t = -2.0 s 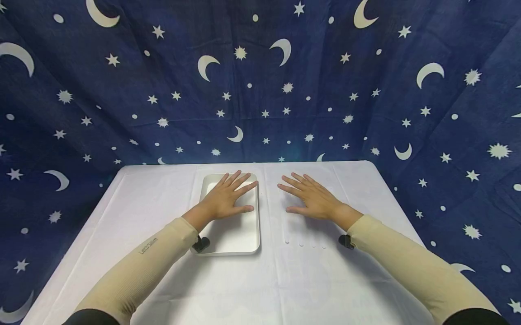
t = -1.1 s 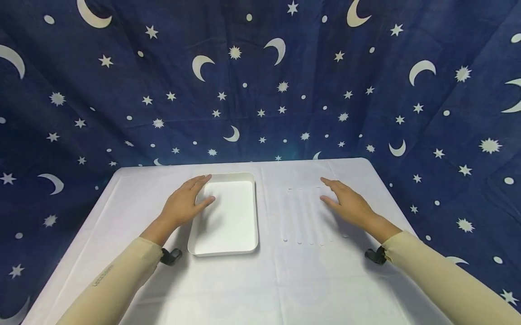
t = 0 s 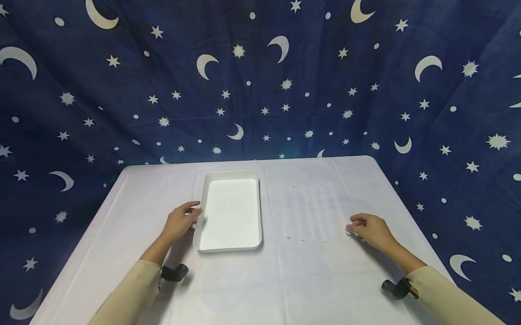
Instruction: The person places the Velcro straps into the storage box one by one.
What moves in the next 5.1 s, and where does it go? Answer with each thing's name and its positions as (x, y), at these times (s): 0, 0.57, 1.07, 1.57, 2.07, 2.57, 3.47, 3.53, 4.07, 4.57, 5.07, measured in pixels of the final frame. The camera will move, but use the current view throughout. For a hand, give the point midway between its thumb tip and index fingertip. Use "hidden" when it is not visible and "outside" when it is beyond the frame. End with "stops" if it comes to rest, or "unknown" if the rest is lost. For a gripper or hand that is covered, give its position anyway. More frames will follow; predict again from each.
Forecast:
white Velcro strap: (340, 209) (340, 209) (340, 209) (340, 209) (340, 209) (340, 208) (338, 207) (338, 207) (338, 204) (338, 200) (338, 197)
left hand: (200, 206) (200, 209) (199, 210) (199, 219) (197, 230) (196, 236) stops
right hand: (353, 225) (352, 227) (351, 228) (350, 229) (351, 228) (349, 227) (346, 222) (346, 222) (344, 219) (347, 215) (347, 209)

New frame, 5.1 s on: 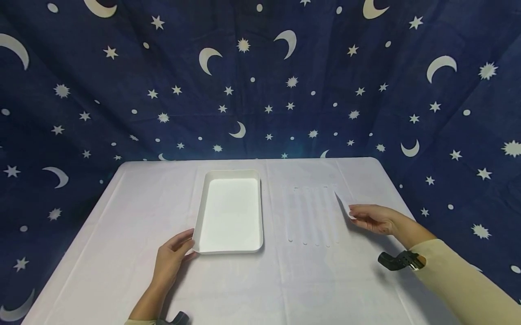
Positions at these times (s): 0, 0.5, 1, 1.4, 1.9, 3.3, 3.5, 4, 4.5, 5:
white Velcro strap: (343, 200) (344, 198) (344, 194) (344, 190) (345, 187) (328, 189) (322, 195) (314, 197) (307, 196) (293, 197)
right hand: (353, 213) (353, 210) (355, 205) (356, 203) (359, 201) (336, 209) (330, 213) (320, 216) (312, 214) (296, 214)

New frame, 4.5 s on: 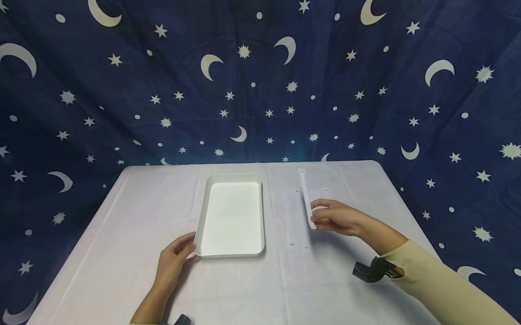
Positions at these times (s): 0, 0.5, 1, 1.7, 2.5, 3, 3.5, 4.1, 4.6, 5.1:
white Velcro strap: (307, 199) (293, 199) (282, 208) (269, 202) (252, 205) (242, 206) (227, 211) (219, 211) (215, 214) (213, 216)
right hand: (312, 216) (297, 217) (285, 225) (272, 218) (255, 222) (244, 223) (229, 226) (219, 227) (216, 230) (212, 231)

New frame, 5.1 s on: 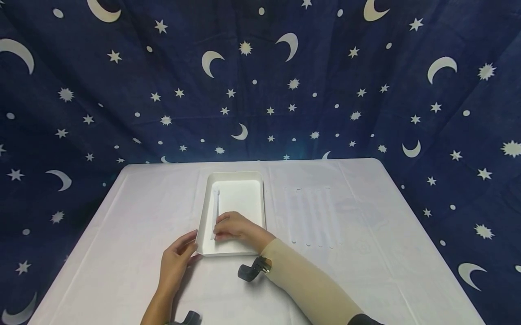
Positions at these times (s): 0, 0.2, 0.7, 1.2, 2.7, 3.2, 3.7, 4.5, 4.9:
right hand: (214, 230) (213, 230) (214, 231) (214, 232) (344, 223) (344, 230) stops

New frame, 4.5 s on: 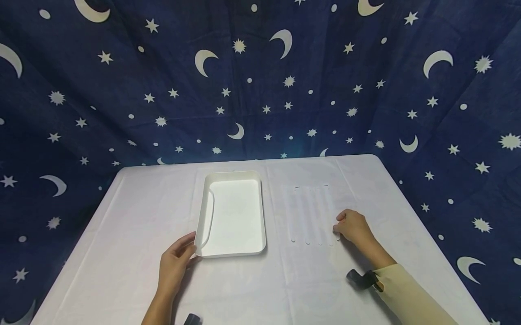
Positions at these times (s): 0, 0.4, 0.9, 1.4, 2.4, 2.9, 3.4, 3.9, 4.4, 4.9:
white Velcro strap: (332, 213) (332, 212) (333, 209) (331, 203) (323, 194) (311, 197) (300, 199) (287, 200) (277, 203) (262, 207)
right hand: (340, 227) (340, 227) (340, 223) (338, 219) (328, 211) (317, 213) (307, 216) (295, 216) (283, 219) (269, 224)

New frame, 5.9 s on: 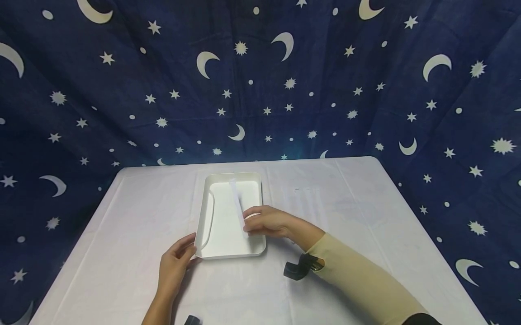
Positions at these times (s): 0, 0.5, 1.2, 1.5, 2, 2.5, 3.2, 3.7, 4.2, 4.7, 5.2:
white Velcro strap: (239, 209) (228, 210) (222, 213) (221, 216) (218, 218) stops
right hand: (243, 226) (232, 225) (224, 228) (223, 231) (220, 232) (219, 233) (223, 236) (261, 219) (318, 219) (333, 234) (332, 234)

